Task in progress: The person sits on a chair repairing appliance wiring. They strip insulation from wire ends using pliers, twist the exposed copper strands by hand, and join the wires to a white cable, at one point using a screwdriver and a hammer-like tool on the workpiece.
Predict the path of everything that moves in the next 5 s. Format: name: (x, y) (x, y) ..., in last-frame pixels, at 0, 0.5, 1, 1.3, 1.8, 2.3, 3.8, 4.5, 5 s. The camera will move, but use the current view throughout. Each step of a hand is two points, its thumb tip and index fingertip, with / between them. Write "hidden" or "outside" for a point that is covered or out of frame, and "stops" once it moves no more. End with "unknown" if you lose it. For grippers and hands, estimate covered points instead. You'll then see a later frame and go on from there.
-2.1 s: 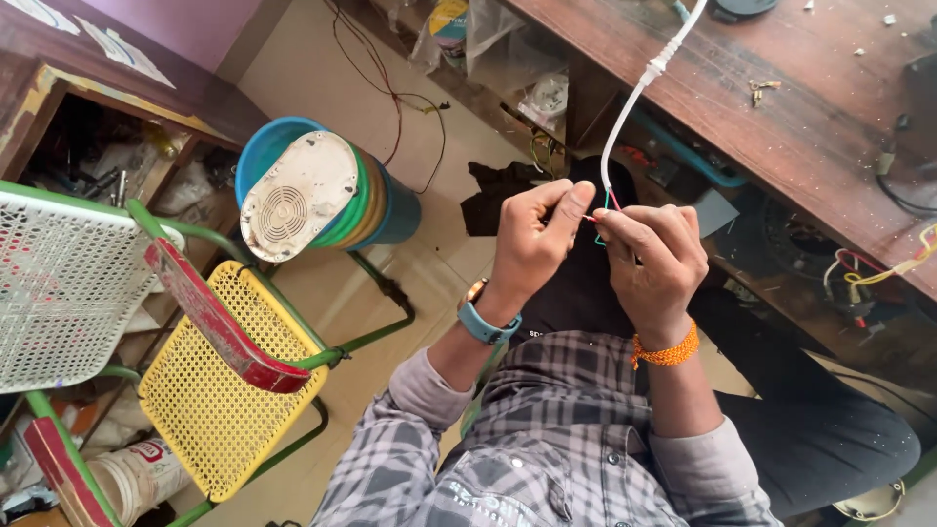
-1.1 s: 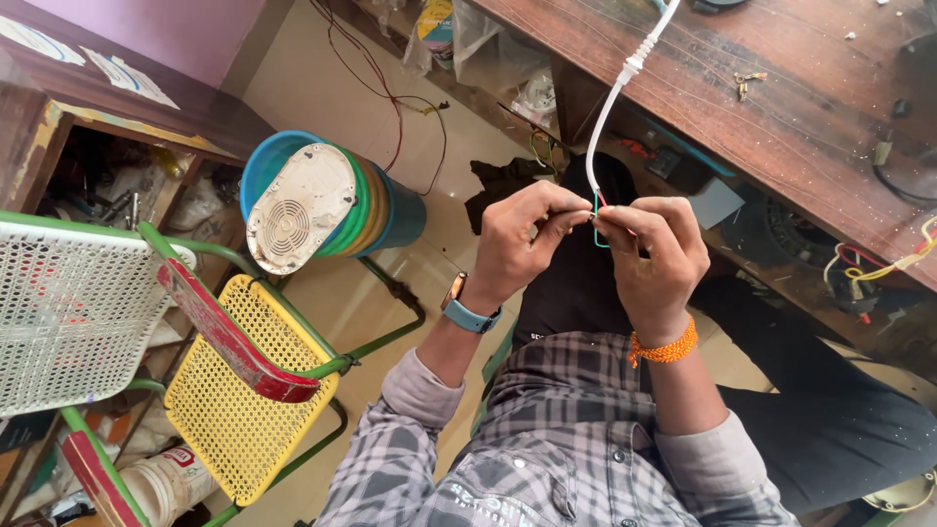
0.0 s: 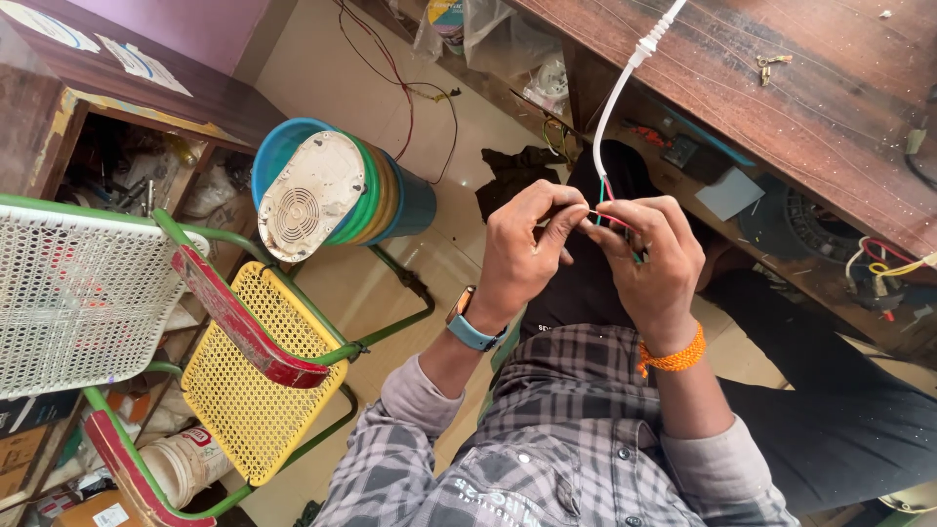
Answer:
left hand: (584, 207)/(583, 206) (583, 208)/(583, 203) (586, 211)/(581, 205) (588, 216)/(586, 205) (594, 223)/(596, 210) (608, 203)/(595, 198) (603, 221)/(607, 217) (606, 224)/(600, 223) (595, 233)/(600, 216)
right hand: (590, 221)/(608, 206) (595, 214)/(604, 199) (599, 213)/(597, 218) (600, 220)/(605, 209) (610, 226)/(616, 219) (618, 218)/(618, 209) (620, 226)/(608, 226) (620, 223)/(603, 227) (611, 229)/(603, 222)

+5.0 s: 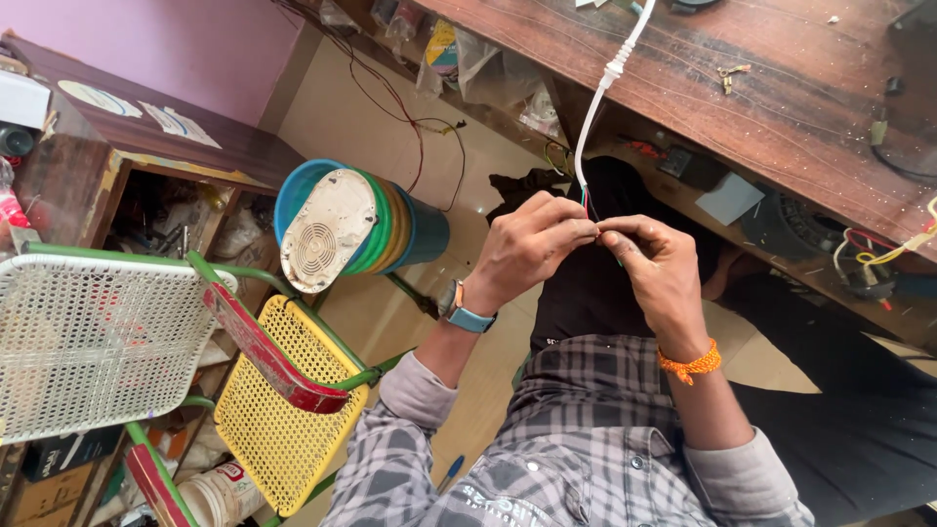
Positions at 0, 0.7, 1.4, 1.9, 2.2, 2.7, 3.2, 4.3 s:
white power cable with red, green and black wires: (589, 120) (585, 124) (586, 126) (587, 125) (586, 122) (584, 128) (585, 123) (624, 49)
left hand: (588, 240)/(590, 223) (581, 240)/(587, 226) (580, 239)/(587, 229) (575, 244)/(576, 243) (571, 238)/(567, 238) (566, 233)/(572, 234) (570, 224)/(571, 224) (724, 80)/(742, 54)
right hand: (606, 237)/(598, 230) (602, 236)/(603, 231) (592, 242)/(598, 238) (587, 247)/(592, 241) (581, 248)/(580, 240) (582, 251)/(584, 242) (585, 241)/(589, 233) (635, 220)/(637, 216)

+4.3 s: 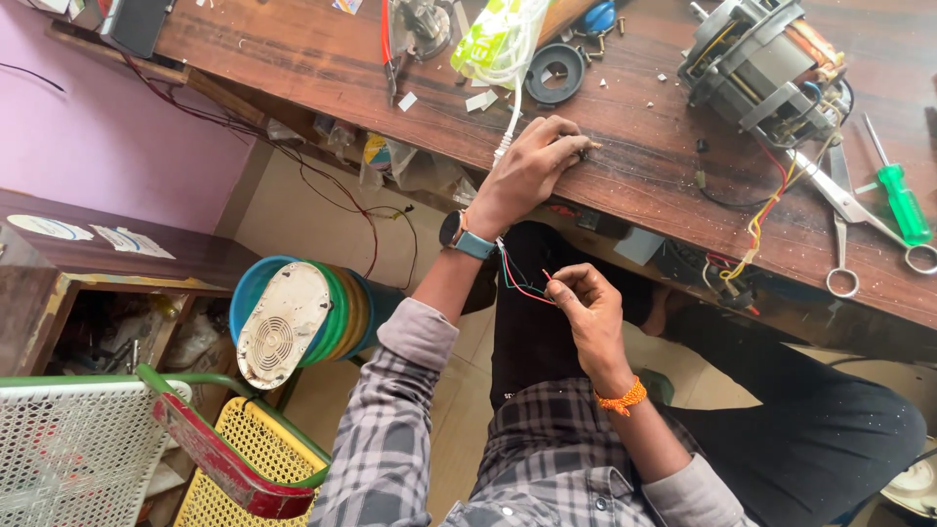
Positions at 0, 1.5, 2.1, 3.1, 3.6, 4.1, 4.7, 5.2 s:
white power cable with red, green and black wires: (507, 142) (497, 157) (494, 197) (495, 204) stops
small brass wire terminal: (587, 152) hidden (533, 264) (536, 286) (539, 290) (553, 290) (559, 290) (559, 294)
left hand: (585, 157)/(591, 137) (559, 171)/(605, 129) (521, 257)/(530, 252) (521, 281)/(530, 278) (526, 284)/(534, 284) (540, 291)/(549, 284) (546, 292)/(554, 285) (552, 299)/(557, 288)
right hand: (546, 274)/(548, 270) (540, 269)/(540, 265) (559, 284)/(562, 284) (551, 294)/(553, 295) (549, 293)/(554, 291) (558, 290)/(561, 283) (567, 291)/(568, 281) (567, 295)/(572, 288)

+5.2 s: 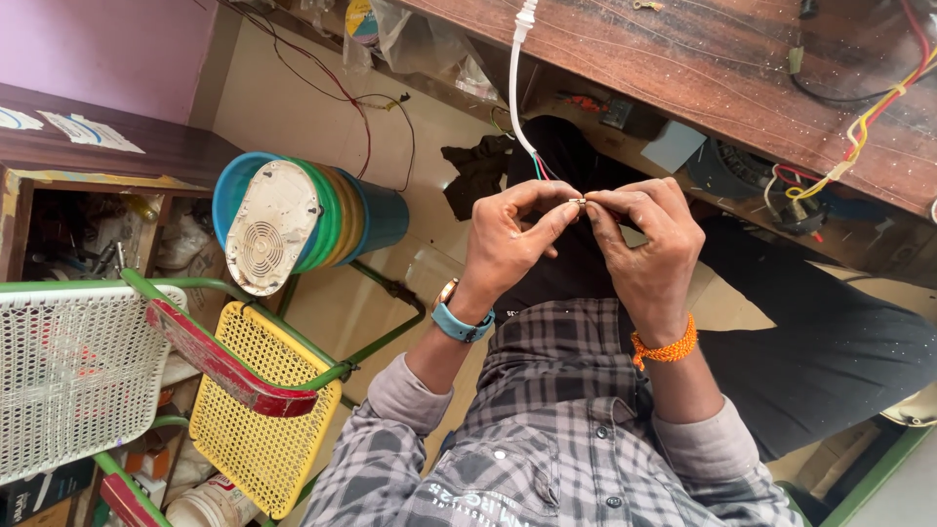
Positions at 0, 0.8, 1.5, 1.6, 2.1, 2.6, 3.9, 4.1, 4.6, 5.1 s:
small brass wire terminal: (578, 201) (574, 204) (575, 203) (577, 203) (572, 202) (581, 202) (578, 219) stops
left hand: (570, 207)/(577, 193) (560, 208)/(571, 201) (561, 201)/(571, 196) (562, 202)/(572, 197) (559, 201)/(570, 197) (567, 203)/(579, 196) (566, 225)/(574, 210) (565, 222)/(577, 213) (567, 223)/(576, 215) (560, 223)/(570, 217)
right hand: (589, 202)/(596, 194) (597, 212)/(605, 202) (599, 213)/(611, 209) (596, 212)/(611, 211) (588, 210)/(598, 204) (600, 204)/(609, 196) (594, 223)/(605, 216) stops

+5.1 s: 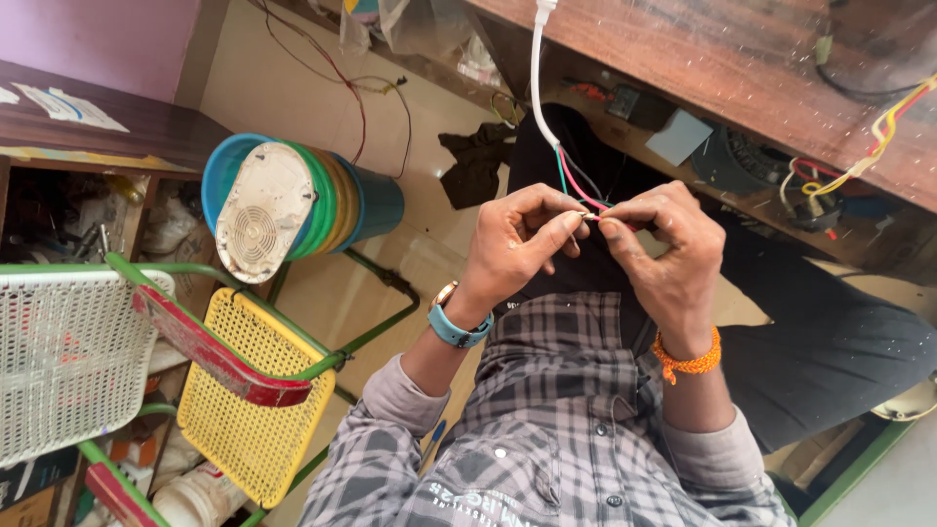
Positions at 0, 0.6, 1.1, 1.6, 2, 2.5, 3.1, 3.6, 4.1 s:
white power cable with red, green and black wires: (534, 73) (533, 51) (532, 64) (532, 63) (525, 65) (526, 67) (527, 71) (529, 68) (527, 56)
small brass wire terminal: (589, 217) (676, 29) stops
left hand: (569, 215)/(579, 209) (673, 27)/(676, 8) (635, 183)/(652, 167) (607, 185)/(616, 176) (575, 192)/(590, 184) (570, 214)/(577, 206) (593, 212)/(588, 212) (603, 175)/(615, 152) (659, 28)/outside
right hand: (605, 219)/(617, 215) (684, 176)/(677, 174) (669, 184)/(652, 183) (627, 201)/(619, 195) (602, 210)/(604, 201) (584, 225)/(591, 213) (597, 224)/(598, 219) (631, 213)/(627, 205) (633, 199)/(631, 194)

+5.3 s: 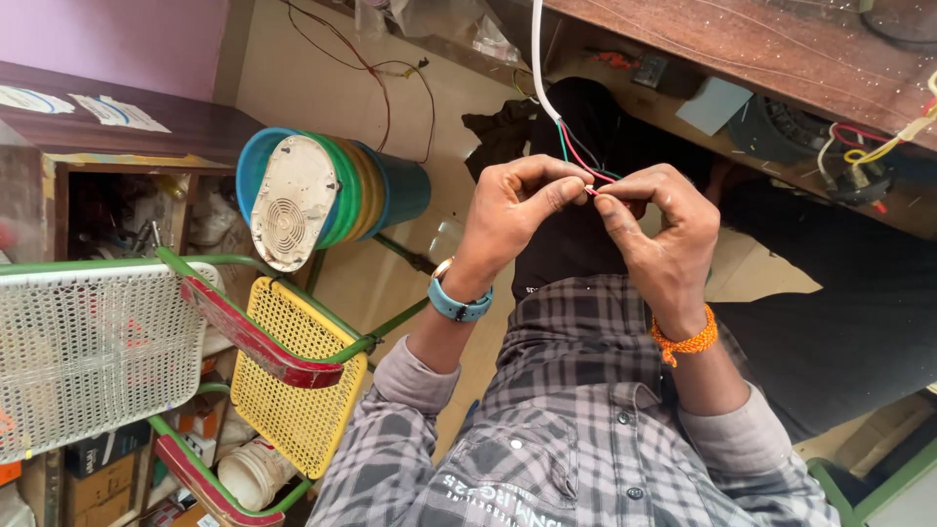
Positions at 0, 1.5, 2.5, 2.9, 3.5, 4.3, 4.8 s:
small brass wire terminal: (589, 187) (608, 189) (603, 183) (603, 188) (608, 194) (604, 192) (620, 198)
left hand: (574, 183)/(586, 177) (592, 189)/(602, 181) (590, 177)/(602, 176) (590, 180)/(602, 181) (594, 185)/(605, 186) (593, 187)/(604, 183) (609, 201)/(617, 190)
right hand: (600, 196)/(608, 190) (630, 192)/(629, 195) (615, 199)/(623, 191) (617, 197)/(625, 191) (626, 204)/(629, 198) (614, 193)/(625, 191) (629, 200)/(639, 195)

